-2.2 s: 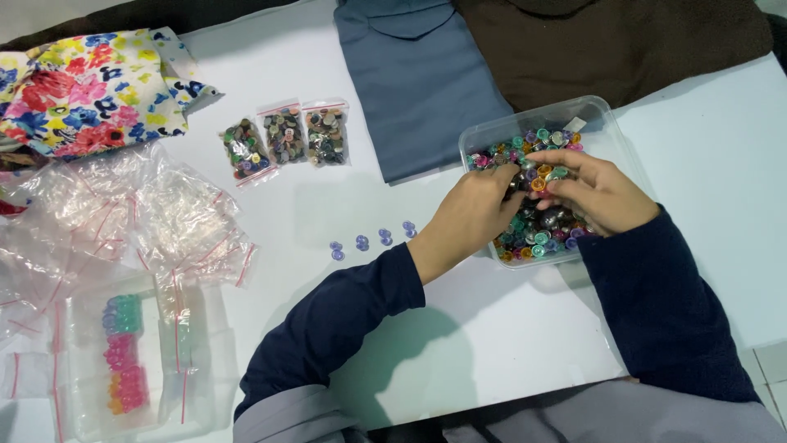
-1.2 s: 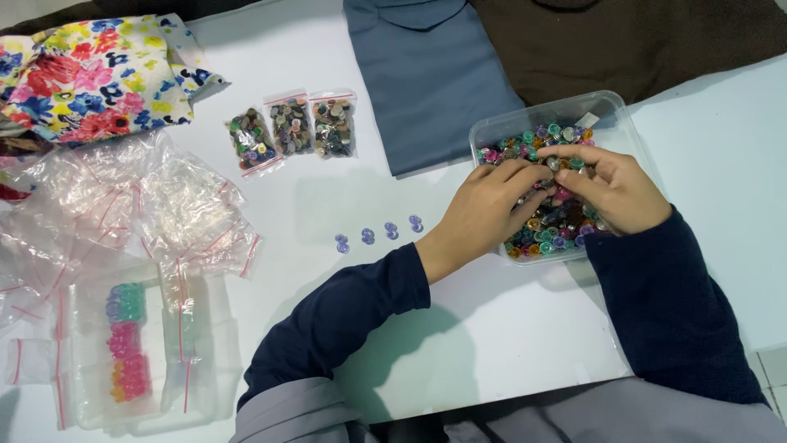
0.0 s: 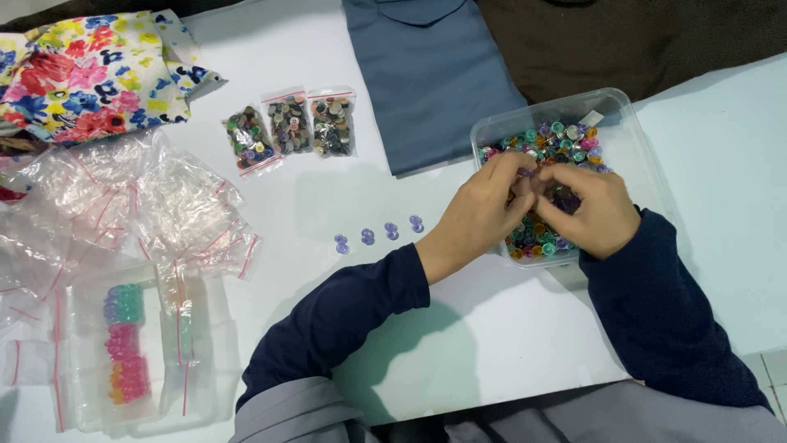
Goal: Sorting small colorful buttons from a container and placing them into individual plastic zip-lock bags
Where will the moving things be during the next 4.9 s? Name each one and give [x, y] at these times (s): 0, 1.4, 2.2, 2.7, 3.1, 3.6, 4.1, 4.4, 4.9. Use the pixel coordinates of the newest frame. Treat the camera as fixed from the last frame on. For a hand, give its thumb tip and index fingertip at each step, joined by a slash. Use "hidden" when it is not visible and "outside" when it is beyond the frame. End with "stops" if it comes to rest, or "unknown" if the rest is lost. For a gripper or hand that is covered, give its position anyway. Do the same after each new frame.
small clear zip-lock bag: hidden hidden hidden hidden hidden hidden [207, 235] [228, 227] [241, 229]
small clear zip-lock bag: hidden hidden hidden hidden hidden [225, 261] [198, 250] [211, 244] [192, 263]
left hand: [528, 184]/[536, 165] [474, 199]/[480, 191] [305, 275]/[298, 265] [303, 272]/[296, 261] [297, 296]/[266, 271] [276, 279]/[256, 266] [256, 271]/[253, 271] [268, 267]/[263, 260] [258, 261]/[257, 245]
right hand: [533, 195]/[533, 181] [575, 167]/[563, 164] [301, 266]/[295, 257] [308, 264]/[298, 252] [308, 268]/[296, 255] [308, 270]/[300, 259] [308, 270]/[303, 260] [309, 269]/[303, 261] [311, 263]/[298, 245]

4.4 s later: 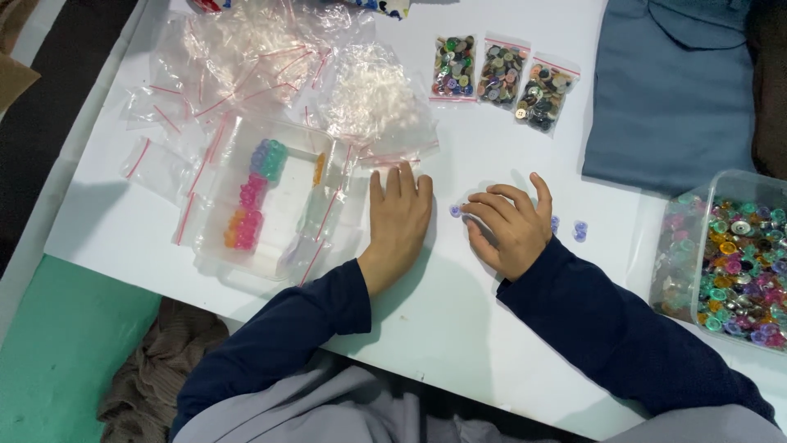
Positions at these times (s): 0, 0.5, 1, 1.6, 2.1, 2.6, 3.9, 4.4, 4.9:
small clear zip-lock bag: [403, 140] [441, 150] [469, 159] [510, 228] [472, 249] [471, 239] [470, 235] [440, 216] [435, 212]
small clear zip-lock bag: [389, 148] [400, 157] [419, 154] stops
left hand: [413, 196]/[418, 188] [433, 188]/[449, 172] [430, 174]/[424, 161] [502, 230]/[501, 196] [461, 217]/[459, 214] [477, 213]/[477, 213] [472, 205]/[490, 229] [410, 172]/[443, 163] [411, 174]/[448, 166]
right hand: [468, 220]/[465, 209] [478, 215]/[479, 192] [473, 218]/[498, 187] [521, 205]/[524, 205] [488, 210]/[496, 198] [485, 215]/[489, 208] [492, 218]/[489, 216] [471, 221]/[463, 197] [471, 221]/[461, 212]

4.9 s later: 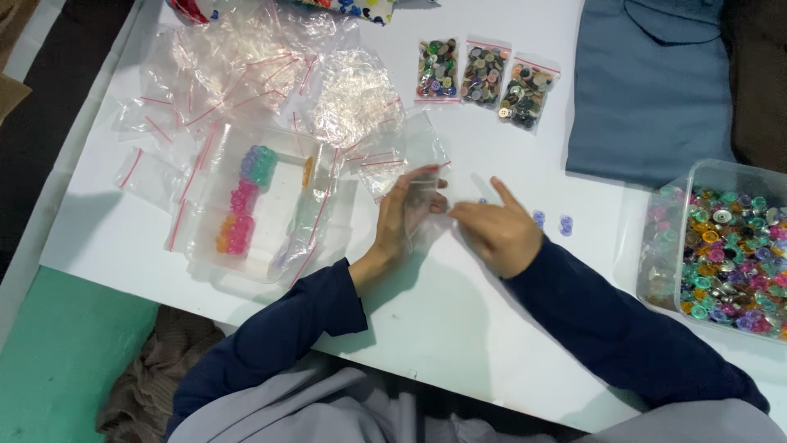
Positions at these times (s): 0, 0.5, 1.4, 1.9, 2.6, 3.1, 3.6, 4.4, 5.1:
small clear zip-lock bag: [425, 214] [454, 232] [437, 219] [469, 224] [462, 227] [465, 222] [479, 233] [474, 227] [480, 237]
pair of purple buttons: [451, 213] [470, 212] hidden hidden hidden hidden hidden hidden hidden
pair of purple buttons: [483, 203] hidden hidden [499, 201] [476, 208] hidden hidden hidden hidden
pair of purple buttons: [519, 215] [519, 215] [519, 215] [519, 215] [519, 215] [514, 209] [509, 202] hidden hidden
pair of purple buttons: [539, 219] [539, 219] [539, 219] [539, 219] [539, 219] [539, 219] [539, 219] [517, 216] [499, 213]
left hand: [400, 177]/[437, 168] [462, 208]/[490, 208] [418, 174]/[461, 181] [473, 213]/[487, 198] [474, 196]/[495, 201] [450, 184]/[485, 185] [491, 218]/[506, 201] [469, 180]/[496, 196] [493, 223]/[509, 205]
right hand: [461, 221]/[450, 213] [471, 216]/[466, 203] [482, 219]/[478, 212] [494, 207]/[495, 194] [486, 212]/[484, 211] [508, 220]/[507, 220] [503, 218]/[500, 202] [543, 235]/[534, 227] [502, 220]/[496, 204]

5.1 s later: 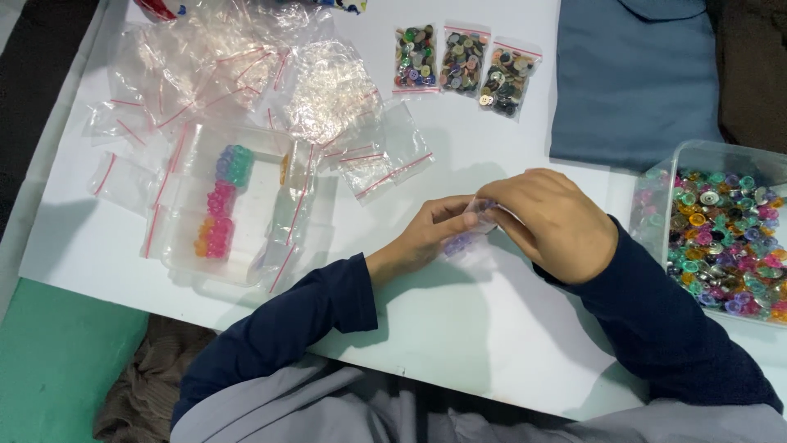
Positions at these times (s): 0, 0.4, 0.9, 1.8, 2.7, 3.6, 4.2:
small clear zip-lock bag: [467, 230] [467, 222] [472, 222] [452, 194] [495, 166] [502, 167] [502, 166]
left hand: [480, 215]/[496, 196] [455, 185]/[486, 191] [466, 196]/[494, 200] [418, 164]/[467, 153] [468, 189]/[473, 178] [465, 175]/[473, 170] [471, 178]/[476, 175]
right hand: [488, 212]/[482, 196] [551, 220]/[556, 189] [507, 185]/[502, 173] [456, 216]/[470, 205] [482, 186]/[482, 173] [483, 181]/[487, 168] [485, 178]/[491, 168]

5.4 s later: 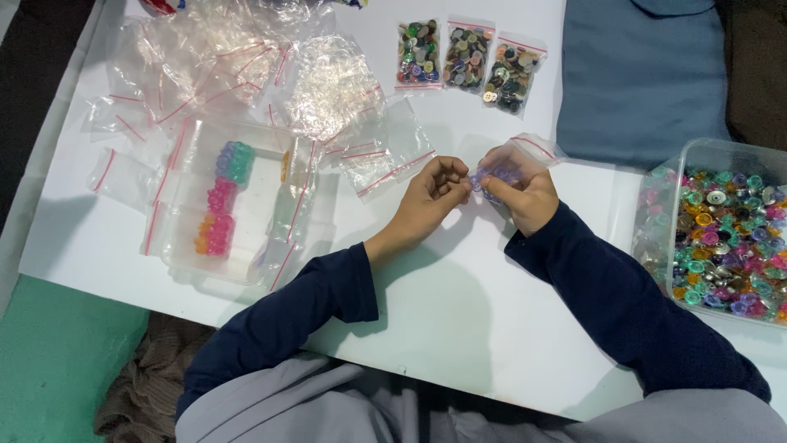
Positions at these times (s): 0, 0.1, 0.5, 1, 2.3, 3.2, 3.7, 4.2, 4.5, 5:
small clear zip-lock bag: [512, 169] [511, 170] [509, 175] [496, 156] [500, 155] [500, 153] [487, 154] [494, 162] [484, 163] [483, 165]
left hand: [468, 187]/[466, 169] [468, 186]/[468, 171] [473, 177]/[475, 174] [462, 167]/[464, 172] [477, 185]/[473, 167] [479, 181]/[473, 167] [472, 179]/[472, 176] [471, 178]/[471, 175] [472, 179]/[472, 174] [493, 197]/[484, 166]
right hand: [479, 179]/[484, 164] [479, 180]/[484, 166] [477, 177]/[483, 165] [482, 170]/[488, 155] [487, 174]/[504, 147] [489, 168]/[506, 145] [492, 171]/[507, 144] [486, 173]/[498, 149] [480, 171]/[489, 157] [490, 164]/[490, 162]

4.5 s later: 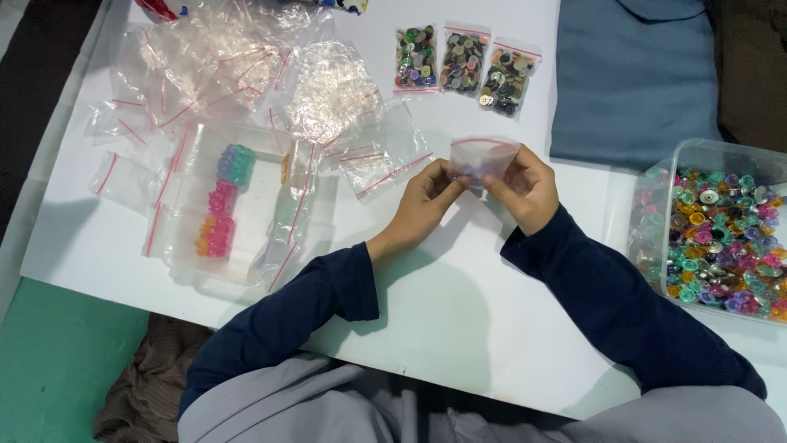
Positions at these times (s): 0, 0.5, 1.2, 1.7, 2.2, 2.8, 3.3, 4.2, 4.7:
left hand: [469, 181]/[469, 176] [490, 198]/[481, 168] [482, 196]/[476, 178] [465, 177]/[468, 170] [471, 185]/[464, 166] [482, 193]/[479, 178] [481, 199]/[480, 184] [472, 190]/[470, 176] [483, 199]/[472, 186]
right hand: [477, 173]/[485, 159] [486, 166]/[486, 164] [483, 173]/[480, 172] [485, 172]/[479, 164] [480, 177]/[478, 169] [486, 174]/[486, 166] [481, 178]/[481, 169] [502, 172]/[494, 155] [486, 180]/[481, 170]

